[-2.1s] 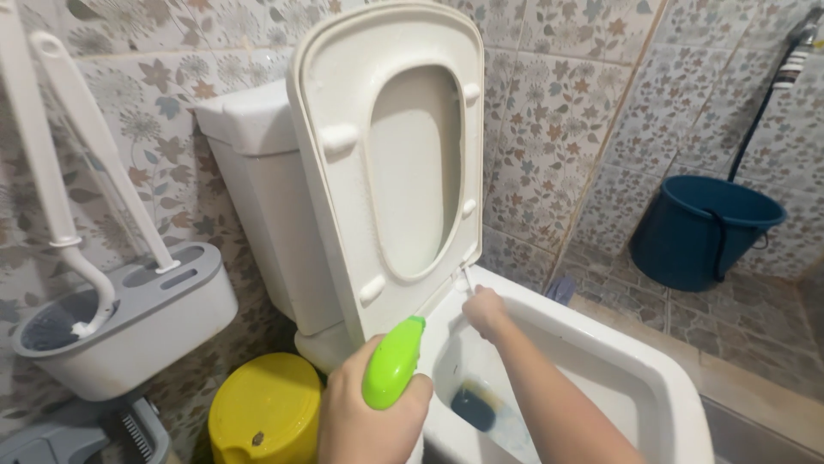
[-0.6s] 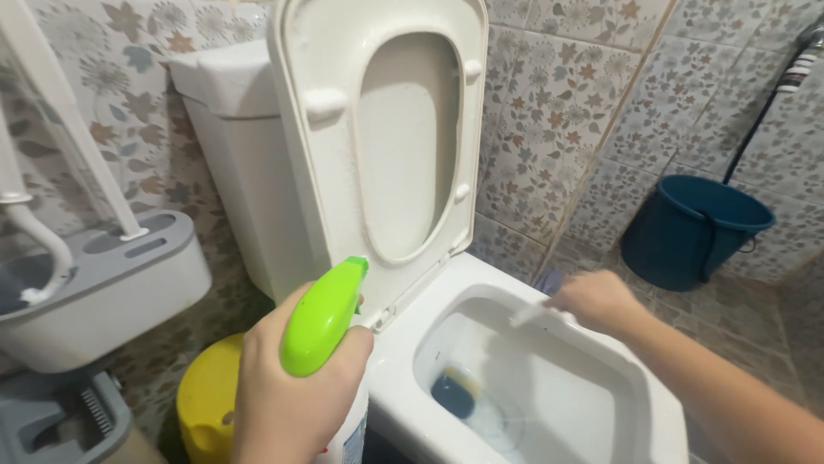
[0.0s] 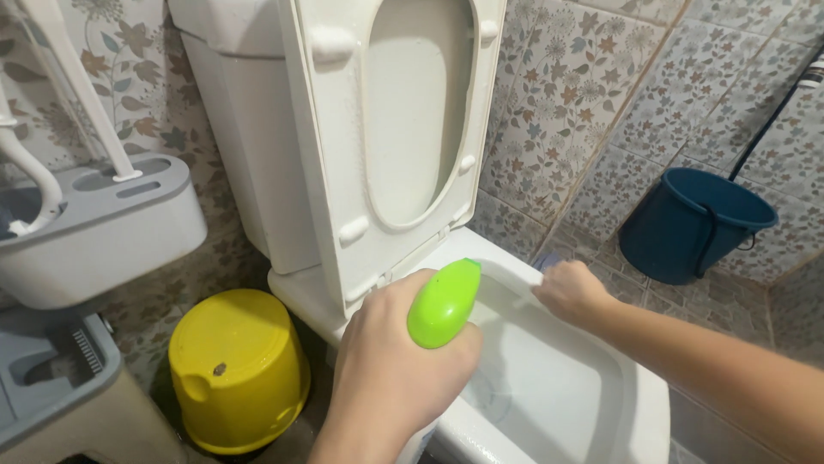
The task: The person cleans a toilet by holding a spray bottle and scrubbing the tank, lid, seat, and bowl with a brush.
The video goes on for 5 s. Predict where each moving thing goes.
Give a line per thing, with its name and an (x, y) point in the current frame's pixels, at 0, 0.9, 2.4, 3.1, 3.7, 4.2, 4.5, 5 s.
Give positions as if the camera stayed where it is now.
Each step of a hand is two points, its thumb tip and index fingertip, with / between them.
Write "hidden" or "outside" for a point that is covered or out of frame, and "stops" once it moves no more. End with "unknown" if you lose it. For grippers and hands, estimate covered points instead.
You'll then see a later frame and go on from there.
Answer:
white spray bottle with green trigger head: (438, 329) (455, 344) (417, 432) (372, 454) (341, 435) (399, 334) (415, 337) (461, 389)
small white scrub brush: (575, 311) (633, 348) (580, 448) (435, 351) (465, 290) (455, 282) (433, 326) (450, 372)
left hand: (463, 322)/(453, 309) (473, 346)/(467, 334) (468, 352)/(457, 327) (418, 347)/(400, 319) (387, 339)/(377, 318) (433, 333)/(426, 310) (443, 344)/(439, 312) (477, 343)/(462, 337)
right hand: (563, 300)/(565, 302) (653, 353)/(640, 356) (597, 443)/(607, 463) (461, 363)/(459, 364) (452, 286)/(453, 288) (470, 269)/(467, 267) (444, 320)/(449, 317) (463, 384)/(470, 395)

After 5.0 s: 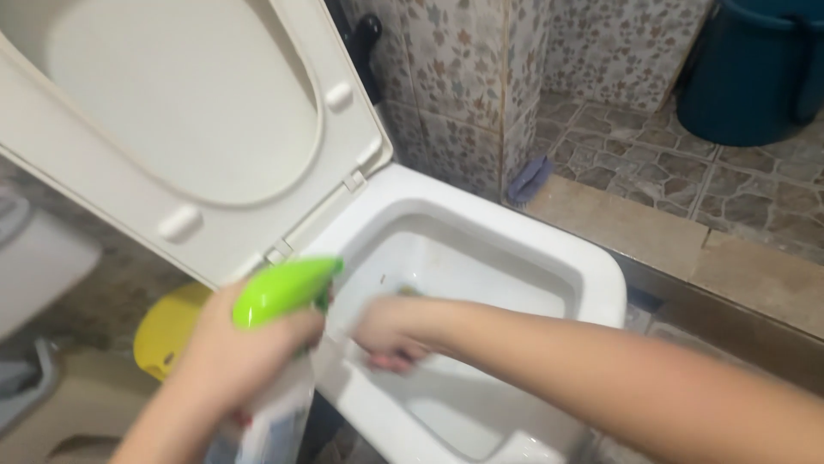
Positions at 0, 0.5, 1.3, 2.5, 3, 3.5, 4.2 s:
white spray bottle with green trigger head: (283, 380) (284, 431) (242, 404) (368, 352) (289, 362) (294, 391) (267, 371)
small white scrub brush: (345, 343) (565, 401) (646, 270) (655, 333) (569, 215) (557, 192) (480, 185)
left hand: (305, 327)/(305, 318) (313, 371)/(314, 351) (259, 422)/(286, 366) (408, 391)/(428, 339) (323, 396)/(340, 343) (336, 334)/(337, 320) (331, 282)/(346, 278)
right hand: (366, 351)/(367, 365) (610, 386)/(608, 402) (712, 304)/(687, 283) (680, 372)/(674, 346) (620, 220)/(601, 207) (608, 199)/(595, 191) (507, 188)/(500, 185)

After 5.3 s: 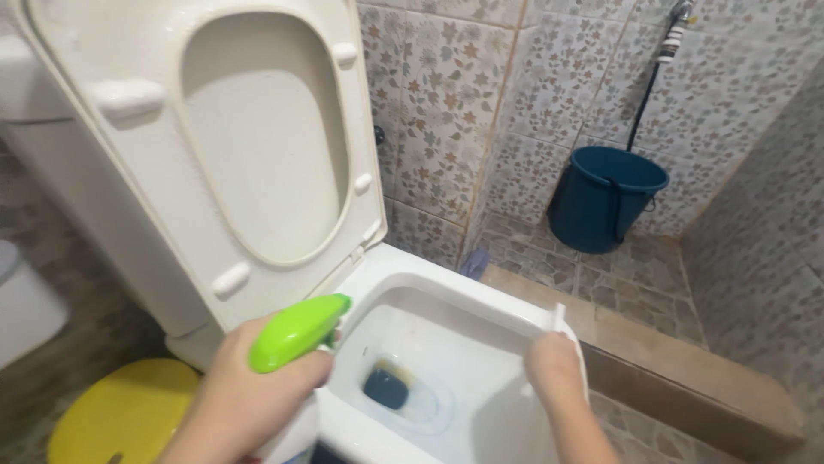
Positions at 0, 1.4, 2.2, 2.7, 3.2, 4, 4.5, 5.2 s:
white spray bottle with green trigger head: (294, 351) (246, 412) outside outside outside outside outside outside
small white scrub brush: (559, 322) hidden (556, 371) outside outside (403, 446) (256, 423) (248, 406)
left hand: (324, 358)/(327, 337) (279, 335)/(297, 316) (270, 380)/(284, 354) (294, 401)/(302, 374) (298, 440)/(301, 429) outside outside outside
right hand: (541, 346)/(542, 346) (421, 269)/(423, 273) (597, 400)/(595, 391) outside outside outside (308, 420)/(298, 416) (262, 427)/(262, 421)

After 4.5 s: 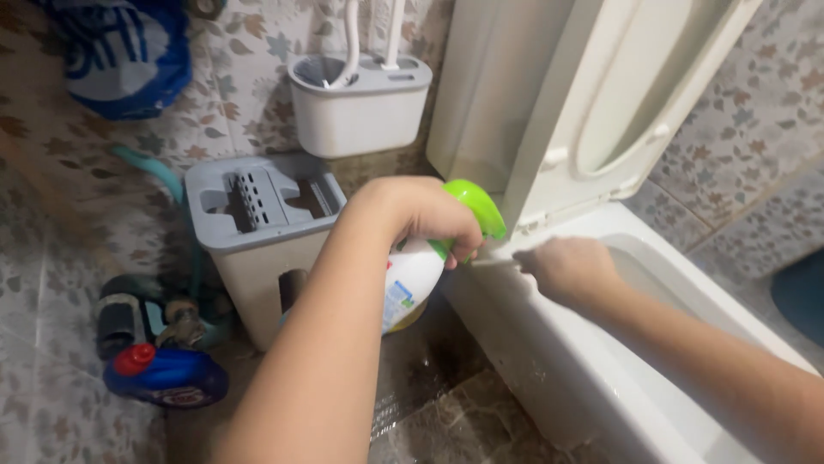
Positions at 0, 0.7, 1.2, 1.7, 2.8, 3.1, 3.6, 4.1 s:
white spray bottle with green trigger head: (415, 268) (375, 253) (375, 243) (366, 230) (381, 226) (391, 222) (404, 220) (444, 232)
small white scrub brush: (500, 262) (476, 253) hidden hidden (472, 306) (487, 313) (547, 345) (575, 419)
left hand: (454, 256)/(464, 256) (414, 233)/(427, 230) (417, 223)/(428, 220) (410, 209)/(422, 208) (425, 210)/(439, 207) (436, 210)/(450, 209) (458, 212)/(467, 210) (502, 224)/(508, 226)
right hand: (549, 278)/(531, 274) (483, 273)/(481, 269) (480, 315)/(482, 314) (467, 315)/(468, 314) (482, 316)/(490, 303) (499, 344)/(509, 327) (569, 412)/(558, 373) (627, 448)/(609, 402)

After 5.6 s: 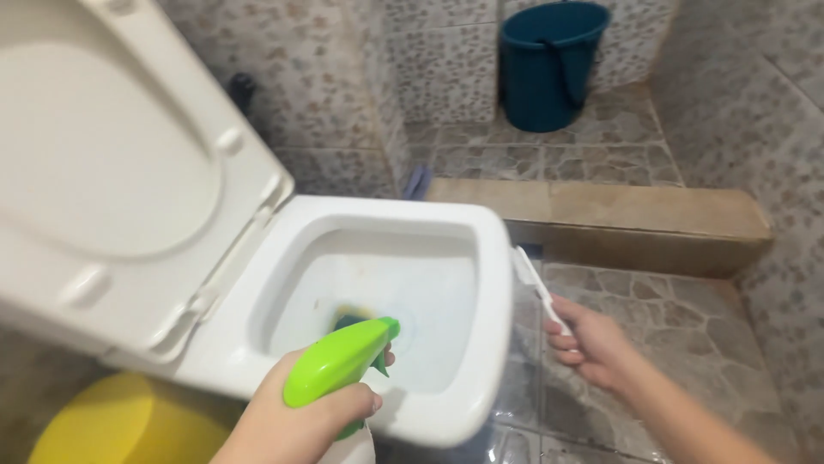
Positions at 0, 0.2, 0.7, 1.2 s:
white spray bottle with green trigger head: (337, 380) (409, 325) (493, 267) (447, 229)
small white scrub brush: (543, 294) (533, 324) (510, 324) (561, 380)
left hand: (369, 400)/(383, 356) (452, 353)/(453, 309) (521, 247)/(512, 202) (480, 256)/(478, 205)
right hand: (550, 312)/(541, 315) (545, 342)/(535, 351) (511, 319)/(504, 324) (582, 362)/(564, 368)

